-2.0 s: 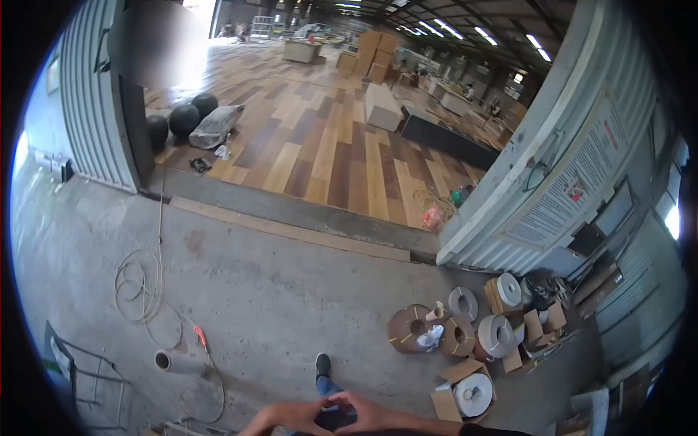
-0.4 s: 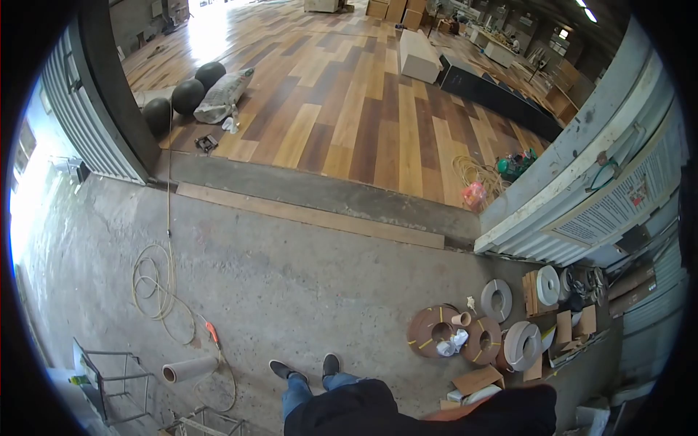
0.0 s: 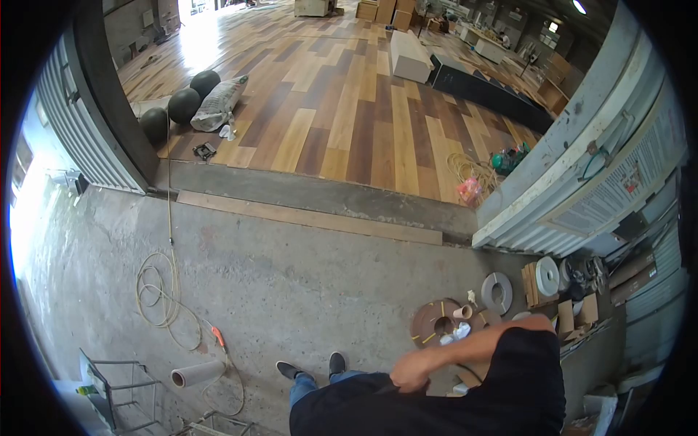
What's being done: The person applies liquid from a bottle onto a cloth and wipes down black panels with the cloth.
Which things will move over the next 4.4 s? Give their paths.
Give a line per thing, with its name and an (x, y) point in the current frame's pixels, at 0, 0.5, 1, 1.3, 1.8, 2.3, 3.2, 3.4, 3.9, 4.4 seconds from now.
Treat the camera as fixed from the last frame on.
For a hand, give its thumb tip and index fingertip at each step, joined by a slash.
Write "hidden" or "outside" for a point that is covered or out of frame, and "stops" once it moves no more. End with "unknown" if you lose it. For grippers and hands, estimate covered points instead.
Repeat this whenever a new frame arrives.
black phone-like device: hidden (249, 390) (281, 403) (283, 407) (264, 410) (259, 401) (408, 372) (401, 388) (385, 397) hidden
left hand: (287, 432)/(277, 426) (262, 386)/(250, 377) (294, 415)/(295, 385) (293, 421)/(299, 398) (277, 423)/(275, 399) (273, 416)/(272, 392) (361, 411)/(366, 391) (369, 411)/(368, 404) (372, 406)/(369, 400) (328, 405)/(323, 399)
right hand: (403, 387)/(417, 384) (328, 398)/(327, 392) (384, 386)/(371, 376) (385, 398)/(376, 386) (365, 410)/(372, 402) (344, 383)/(343, 380) (420, 368)/(412, 360) (414, 388)/(401, 378) (399, 395)/(394, 389) (339, 404)/(327, 394)

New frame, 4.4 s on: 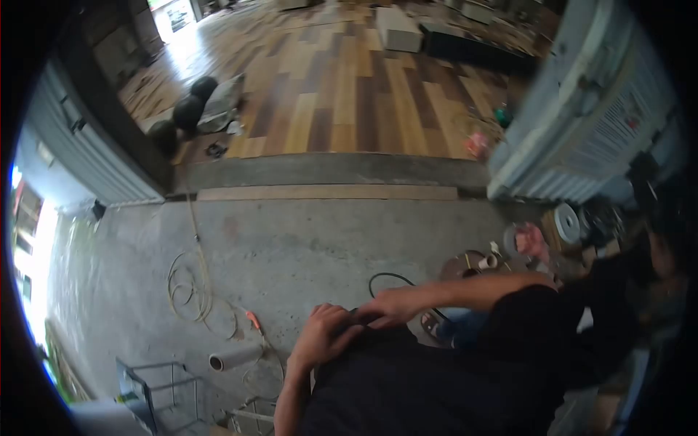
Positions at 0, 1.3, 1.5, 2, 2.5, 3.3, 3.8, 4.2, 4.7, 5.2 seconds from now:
left hand: (358, 327)/(353, 322) (308, 316)/(307, 313) (312, 319)/(310, 317) (316, 323)/(317, 322) (272, 321)/(279, 322) (287, 321)/(292, 322) (296, 325)/(300, 320) (295, 326)/(298, 322) (289, 339)/(295, 330) (343, 341)/(357, 332)
right hand: (370, 329)/(357, 322) (319, 307)/(314, 298) (327, 320)/(320, 316) (328, 320)/(322, 318) (346, 325)/(349, 321) (343, 356)/(334, 346) (395, 362)/(391, 349) (370, 340)/(379, 333) (339, 315)/(341, 303) (365, 345)/(368, 336)

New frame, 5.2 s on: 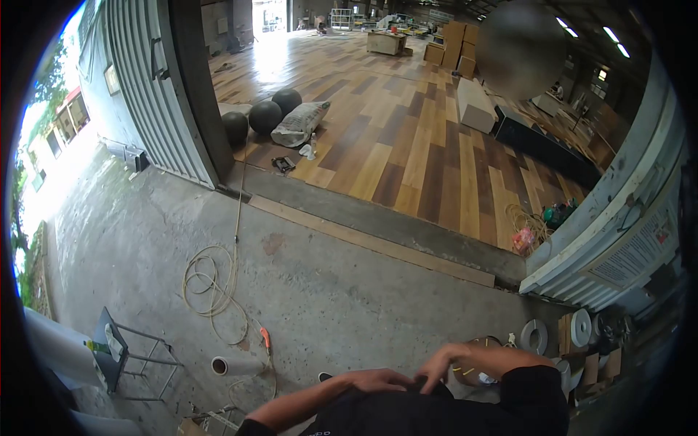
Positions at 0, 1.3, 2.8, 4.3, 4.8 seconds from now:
green and yellow plastic bottle: (98, 347) (98, 347) (98, 347) (96, 349) (76, 345)
left hand: (405, 391)/(413, 385) (323, 385)/(331, 381) unknown
right hand: (419, 397)/(414, 390) (387, 370)/(389, 359) (257, 279)/(251, 279) (110, 265)/(109, 264) (103, 287)/(103, 288)

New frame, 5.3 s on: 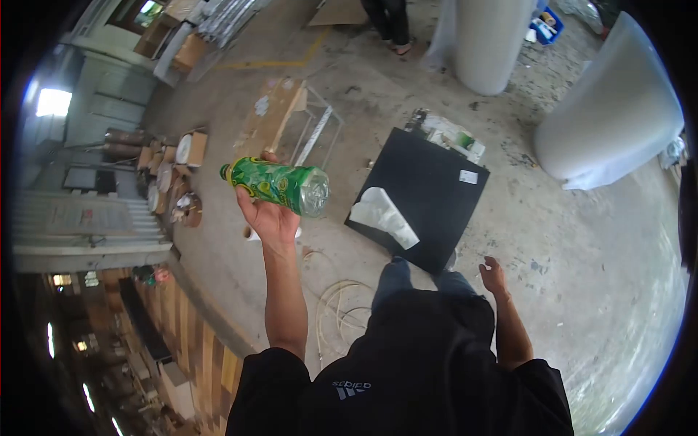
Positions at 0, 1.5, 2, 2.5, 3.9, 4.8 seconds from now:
green and yellow plastic bottle: (275, 183) (179, 335) (245, 272) (334, 256) (377, 242) (340, 315)
white cloth: (383, 217) (383, 217) (383, 217) (370, 212) (458, 237) (442, 269)
left hand: (237, 191)/(254, 159) (231, 308)/(186, 305) (268, 270)/(234, 246) (345, 266)/(328, 244) (393, 255)/(371, 224) (349, 336)/(335, 282)
right hand: (480, 265)/(486, 257) (459, 263)/(460, 251) (427, 250)/(426, 223) (383, 231)/(374, 212) (477, 228)/(459, 221) (473, 248)/(442, 251)

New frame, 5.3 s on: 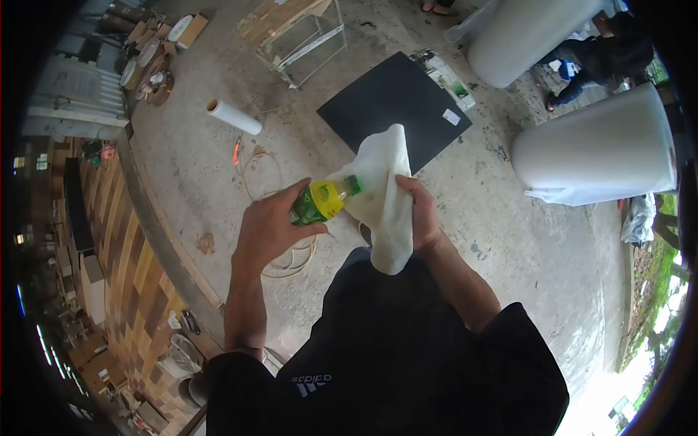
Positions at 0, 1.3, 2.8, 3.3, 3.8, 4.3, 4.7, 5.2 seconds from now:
green and yellow plastic bottle: (321, 201) (344, 189) (355, 178) (353, 154) (366, 111) (358, 115) (363, 115) (368, 105)
white cloth: (383, 196) (411, 72) (342, 52) (370, 41) (407, 41) (436, 46) (404, 37) (378, 28)
left hand: (321, 229)/(305, 179) (355, 201)/(342, 179) (369, 177)/(348, 167) (374, 153)/(343, 145) (381, 114)/(352, 105) (373, 119)/(357, 107) (380, 118)/(364, 105) (380, 103)/(361, 84)
right hand: (401, 177)/(374, 182) (403, 152)/(406, 129) (354, 83)/(354, 75) (383, 66)/(391, 63) (388, 106)/(392, 85) (407, 91)/(412, 72) (387, 62)/(391, 51) (385, 97)/(385, 75)

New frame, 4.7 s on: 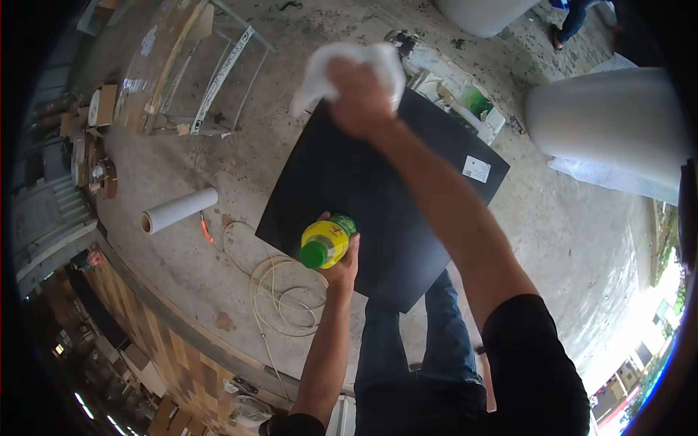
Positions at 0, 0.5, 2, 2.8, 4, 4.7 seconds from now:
green and yellow plastic bottle: (327, 241) (329, 291) (300, 235) (304, 238) (297, 234) (291, 236)
white cloth: (349, 76) (350, 145) (498, 156) (470, 172) (434, 223) (403, 241)
left hand: (357, 231)/(321, 217) (351, 263)/(296, 236) (330, 233)/(297, 211) (338, 231)/(303, 208) (333, 234)/(301, 210) (327, 234)/(299, 211)
right hand: (331, 96)/(330, 70) (352, 177)/(336, 138) (483, 179)/(508, 156) (439, 190)/(458, 157) (400, 245)/(415, 208) (370, 269)/(369, 234)

